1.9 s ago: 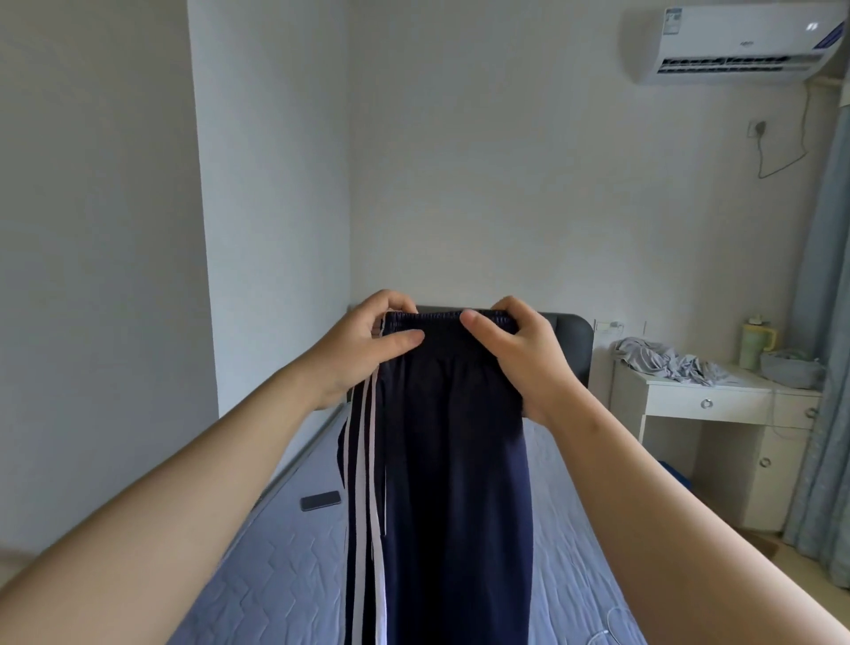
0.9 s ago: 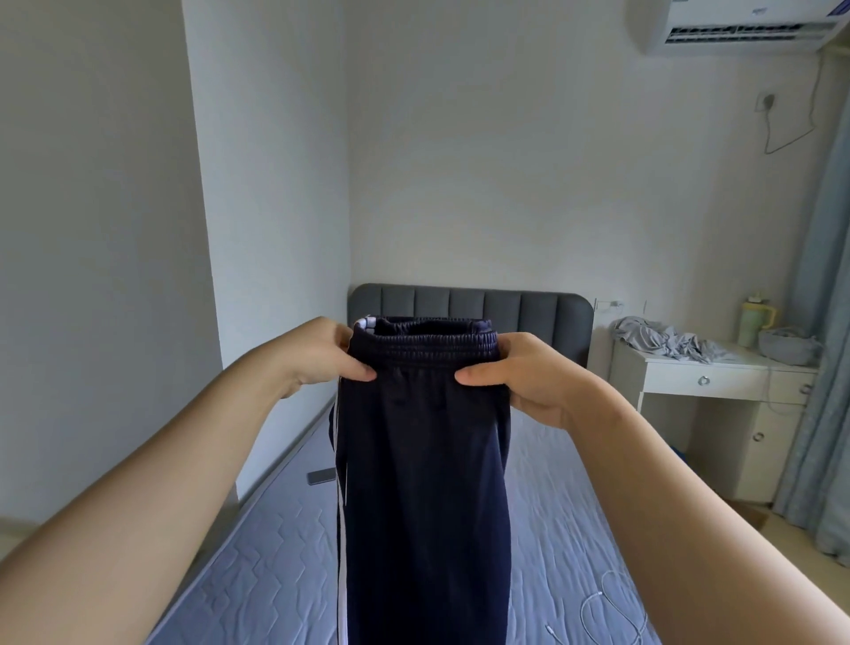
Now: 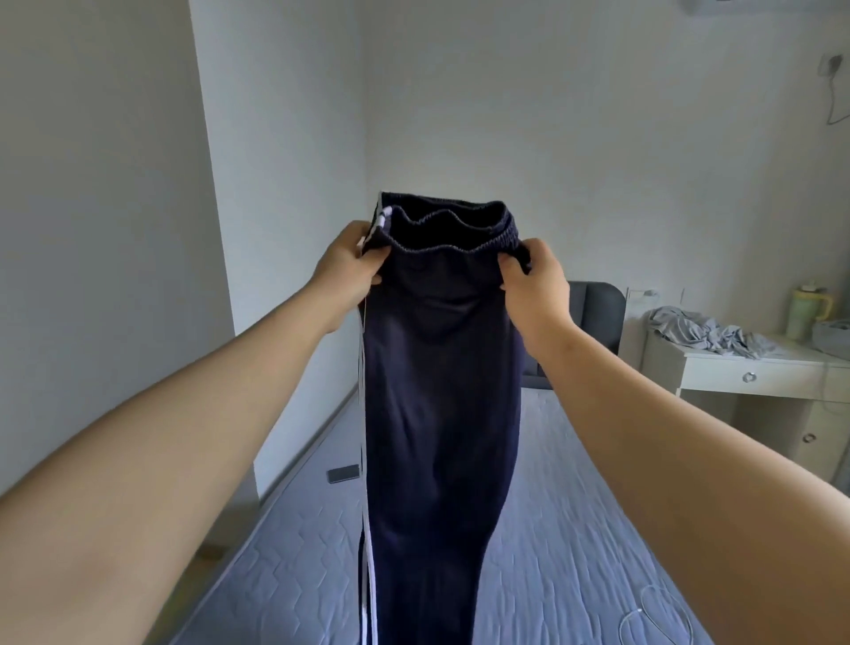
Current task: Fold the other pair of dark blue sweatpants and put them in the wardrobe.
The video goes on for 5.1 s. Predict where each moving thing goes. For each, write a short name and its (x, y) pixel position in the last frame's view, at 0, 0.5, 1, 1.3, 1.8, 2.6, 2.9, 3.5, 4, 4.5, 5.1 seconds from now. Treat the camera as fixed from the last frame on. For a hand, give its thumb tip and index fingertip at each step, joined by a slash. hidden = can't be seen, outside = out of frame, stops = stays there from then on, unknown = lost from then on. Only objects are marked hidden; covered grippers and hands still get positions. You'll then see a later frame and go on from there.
dark blue sweatpants with white stripes: (438, 426) (452, 409) (463, 484) (431, 491) (423, 470) outside outside outside outside outside outside
left hand: (389, 234)/(390, 236) (372, 167)/(370, 185) (385, 288)/(384, 297) (377, 288)/(373, 284) (349, 330)/(346, 324) outside (404, 619)/(388, 599) outside outside outside outside
right hand: (509, 251)/(503, 259) (533, 174)/(532, 192) (507, 285)/(513, 297) (499, 295)/(495, 301) (500, 341)/(497, 343) outside (479, 623)/(479, 599) outside outside outside outside

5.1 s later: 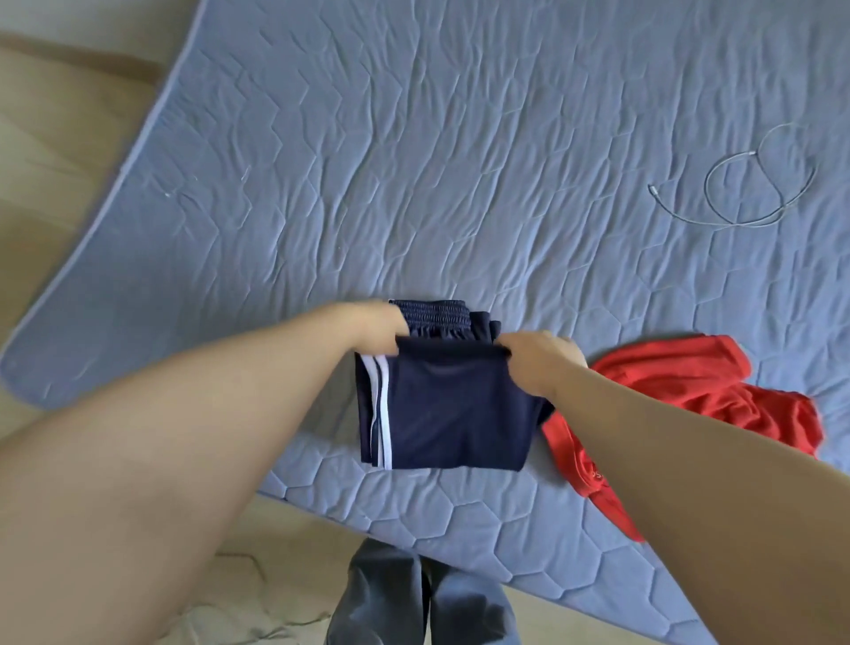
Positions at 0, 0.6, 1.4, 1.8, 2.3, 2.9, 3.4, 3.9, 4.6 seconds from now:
dark blue sweatpants with white stripes: (449, 396) (448, 372) (413, 443) (310, 471) outside hidden hidden hidden hidden
left hand: (391, 340)/(389, 351) (413, 389)/(367, 348) (369, 413)/(373, 426) (219, 457)/(231, 466) outside unknown
right hand: (521, 352)/(494, 340) (472, 382)/(521, 372) (450, 425)/(456, 424) (363, 436)/(373, 422) outside unknown

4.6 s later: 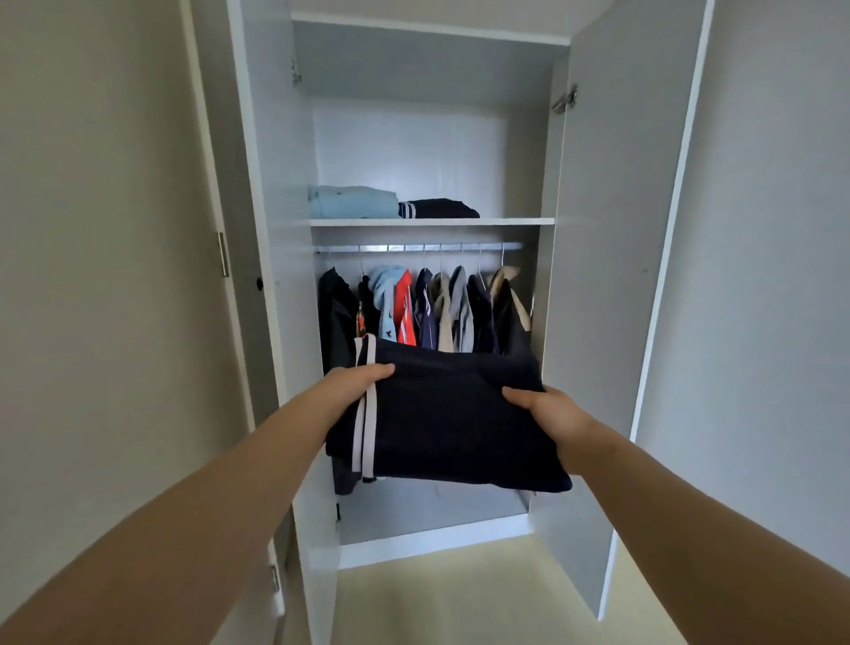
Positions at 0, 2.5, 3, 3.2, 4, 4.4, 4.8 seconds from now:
dark blue sweatpants with white stripes: (449, 416) (438, 196) (436, 199) (438, 196) (433, 197) (440, 197) (426, 196)
left hand: (399, 363)/(382, 379) (416, 185)/(405, 168) (408, 186)/(403, 194) (417, 182)/(416, 188) (423, 198)/(413, 200) (429, 188)/(432, 192) (463, 193)/(466, 185)
right hand: (500, 389)/(499, 391) (456, 192)/(458, 176) (458, 201)/(459, 201) (458, 187)/(462, 174) (436, 195)/(432, 199) (443, 196)/(440, 201) (474, 198)/(473, 200)

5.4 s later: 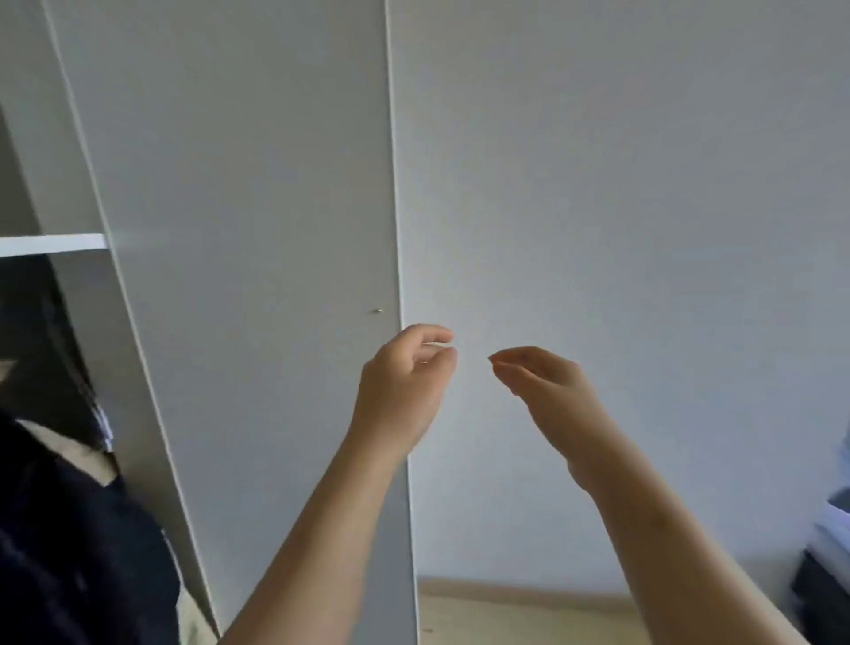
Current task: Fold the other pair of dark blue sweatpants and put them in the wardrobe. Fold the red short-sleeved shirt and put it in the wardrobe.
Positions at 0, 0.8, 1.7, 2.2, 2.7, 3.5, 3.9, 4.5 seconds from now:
left hand: (464, 344)/(468, 338) outside unknown

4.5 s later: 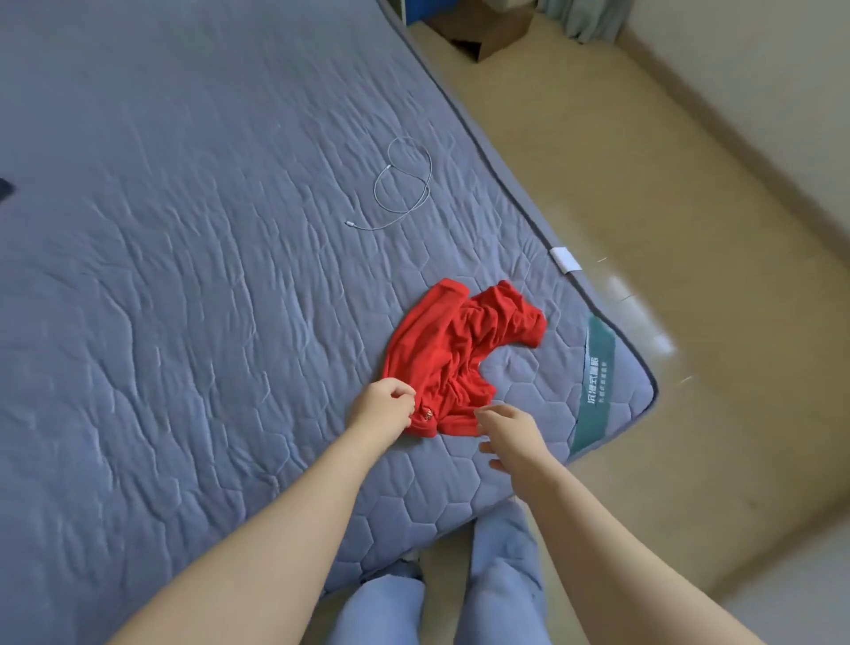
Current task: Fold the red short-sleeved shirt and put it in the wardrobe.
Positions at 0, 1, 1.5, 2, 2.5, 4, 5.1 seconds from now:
red short-sleeved polo shirt: (449, 352) (449, 351) (446, 341) (429, 356) (383, 359) (317, 406) (336, 347)
left hand: (403, 397)/(419, 396) (395, 418)/(401, 400) (400, 394)/(410, 371) (342, 395)/(352, 367) (245, 349)/(251, 331) outside (276, 237)/(224, 231)
right hand: (481, 417)/(473, 424) (467, 408)/(447, 389) (427, 390)/(409, 376) (461, 375)/(441, 348) (474, 314)/(460, 294) (543, 182)/(548, 220) (332, 253)/(350, 191)

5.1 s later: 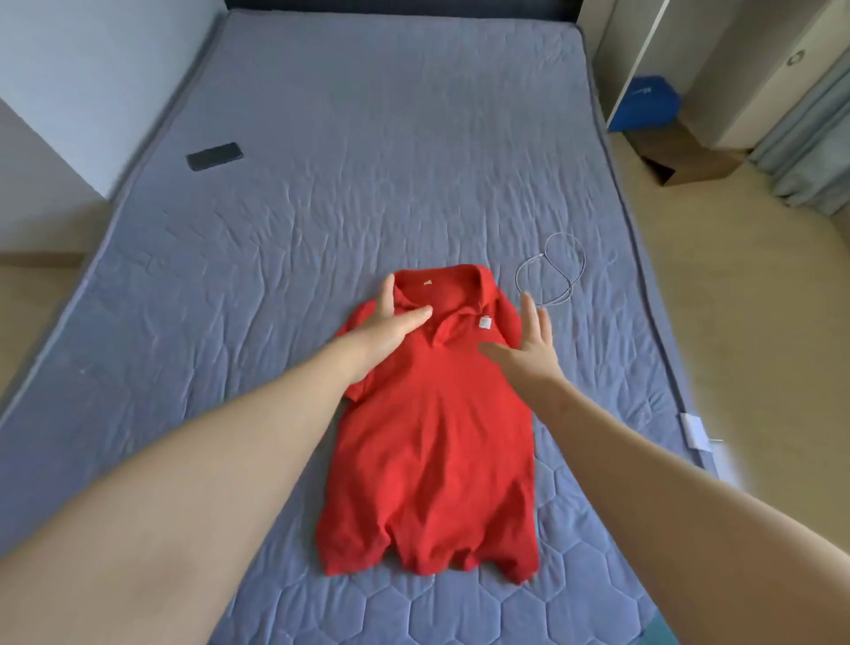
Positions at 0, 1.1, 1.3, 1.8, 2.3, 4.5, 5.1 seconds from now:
red short-sleeved polo shirt: (436, 432) (449, 423) (453, 428) (452, 431) (440, 434) (443, 471) (431, 450)
left hand: (436, 304)/(391, 274) (450, 587)/(459, 536) (451, 566)/(460, 535) (360, 529)/(369, 547) (325, 529)/(323, 532) (321, 566)/(297, 574) (348, 396)/(353, 402)
right hand: (478, 341)/(523, 289) (534, 559)/(541, 567) (543, 561)/(548, 579) (524, 567)/(520, 565) (535, 569)/(529, 565) (525, 583)/(534, 594) (412, 424)/(431, 422)

